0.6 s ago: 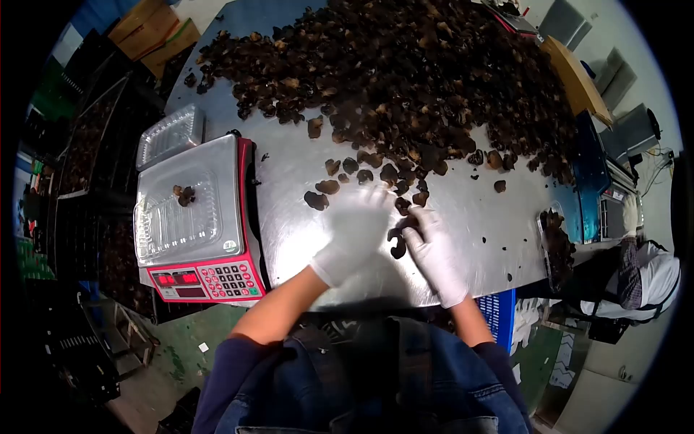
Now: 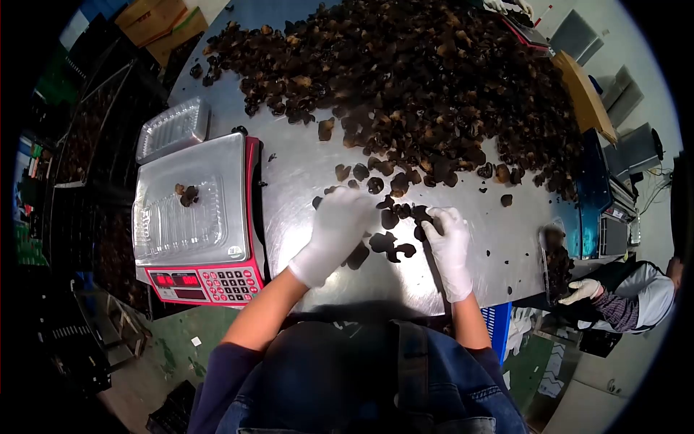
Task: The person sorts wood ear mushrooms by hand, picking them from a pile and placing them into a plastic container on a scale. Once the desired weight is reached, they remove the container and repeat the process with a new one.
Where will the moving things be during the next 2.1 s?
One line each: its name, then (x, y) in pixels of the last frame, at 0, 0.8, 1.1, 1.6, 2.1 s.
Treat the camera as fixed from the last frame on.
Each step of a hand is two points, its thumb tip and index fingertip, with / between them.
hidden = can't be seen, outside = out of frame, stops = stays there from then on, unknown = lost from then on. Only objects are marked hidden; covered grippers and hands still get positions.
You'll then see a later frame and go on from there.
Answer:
small dark wood ear mushroom: hidden (454, 185) (454, 191) (456, 201) (456, 201)
left hand: (369, 212)/(371, 201) (448, 295)/(448, 278) (392, 228)/(391, 219) (354, 189)/(350, 176) (397, 195)/(393, 186)
right hand: (425, 227)/(430, 218) (443, 195)/(450, 175) (431, 170)/(435, 163) (489, 248)/(490, 246) (470, 233)/(469, 226)

